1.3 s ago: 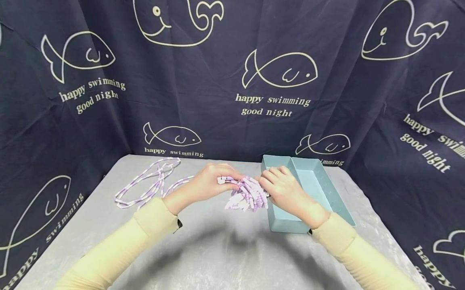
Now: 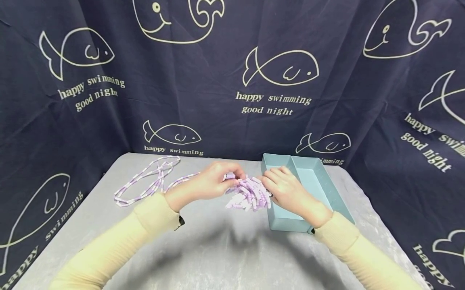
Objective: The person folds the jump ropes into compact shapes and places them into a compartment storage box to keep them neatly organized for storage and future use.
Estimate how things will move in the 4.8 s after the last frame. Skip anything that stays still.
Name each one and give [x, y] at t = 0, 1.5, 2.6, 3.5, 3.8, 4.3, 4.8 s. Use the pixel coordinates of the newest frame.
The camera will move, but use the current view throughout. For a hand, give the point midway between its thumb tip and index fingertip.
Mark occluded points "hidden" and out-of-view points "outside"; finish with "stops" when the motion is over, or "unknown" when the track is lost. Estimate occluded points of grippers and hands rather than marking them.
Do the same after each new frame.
purple and white jump rope: [249, 193] [259, 186] [258, 195] [259, 194] stops
left hand: [245, 181] [253, 178] [252, 187] [254, 189] [254, 185] [253, 177] [255, 181]

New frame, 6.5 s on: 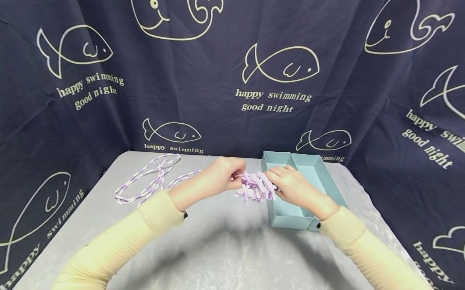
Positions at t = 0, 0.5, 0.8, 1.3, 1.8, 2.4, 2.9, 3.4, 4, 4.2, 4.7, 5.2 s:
purple and white jump rope: [258, 186] [255, 190] [255, 190] [256, 189] [256, 191] [256, 189] [255, 190] [255, 187] [273, 170] [281, 169] [302, 166] [315, 173]
left hand: [241, 177] [246, 178] [244, 181] [244, 179] [232, 190] [237, 184] [240, 187] [241, 182] [245, 157] [243, 159] [240, 165] [237, 170]
right hand: [274, 181] [277, 184] [281, 185] [282, 183] [283, 181] [284, 182] [280, 184] [277, 187] [292, 178] [300, 177] [317, 179] [329, 187]

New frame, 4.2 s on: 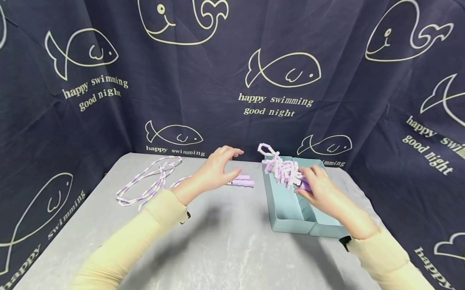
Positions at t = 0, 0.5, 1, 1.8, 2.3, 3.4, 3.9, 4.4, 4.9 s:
purple and white jump rope: [285, 172] [304, 170] [317, 177] [312, 183] [313, 184] [320, 190] stops
purple and white jump rope: [160, 184] [160, 184] [160, 184] [160, 184] [176, 182] [183, 182] [202, 179] [252, 177] [252, 182]
left hand: [245, 162] [242, 168] [238, 172] [232, 179] [231, 184] [234, 170] [240, 166] [247, 171] [245, 182]
right hand: [302, 181] [318, 183] [330, 191] [326, 198] [325, 198] [285, 175] [261, 176] [260, 177] [263, 181]

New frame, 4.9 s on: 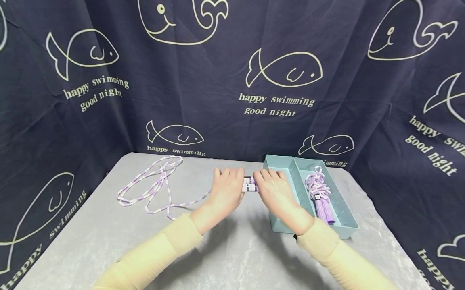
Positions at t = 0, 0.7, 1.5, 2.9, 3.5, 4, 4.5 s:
purple and white jump rope: [248, 184] [247, 187] [248, 186] [247, 166] [254, 190] [246, 186] [242, 190]
left hand: [245, 183] [246, 185] [243, 184] [214, 208] [214, 212] [226, 200] [240, 178]
right hand: [263, 181] [262, 180] [264, 178] [317, 144] [308, 155] [289, 160] [272, 171]

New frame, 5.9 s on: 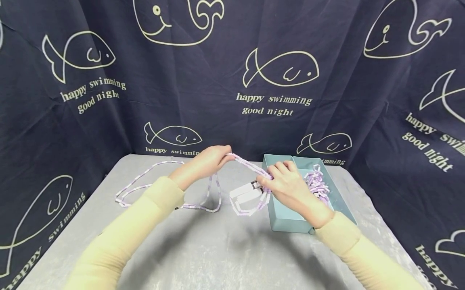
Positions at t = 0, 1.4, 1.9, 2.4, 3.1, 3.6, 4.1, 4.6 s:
purple and white jump rope: [247, 192] [258, 169] [256, 173] [251, 192] [246, 203] [244, 197] [248, 185] [250, 171]
left hand: [235, 160] [233, 215] [242, 217] [241, 185] [238, 165] [240, 171] [235, 172] [241, 189]
right hand: [267, 179] [289, 157] [283, 161] [272, 175] [265, 186] [265, 180] [274, 171] [276, 169]

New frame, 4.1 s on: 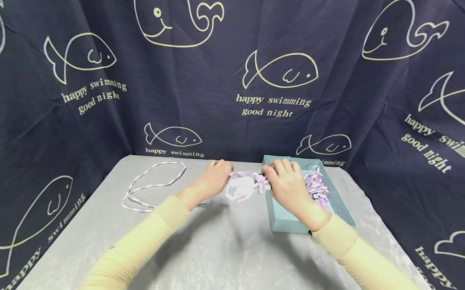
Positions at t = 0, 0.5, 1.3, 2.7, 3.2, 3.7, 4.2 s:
purple and white jump rope: [247, 185] [250, 171] [262, 155] [238, 217] [236, 221] [239, 197] [242, 181]
left hand: [235, 173] [241, 189] [238, 225] [231, 164] [224, 166] [229, 176] [225, 182]
right hand: [273, 171] [275, 170] [291, 149] [257, 201] [253, 200] [258, 185] [267, 179]

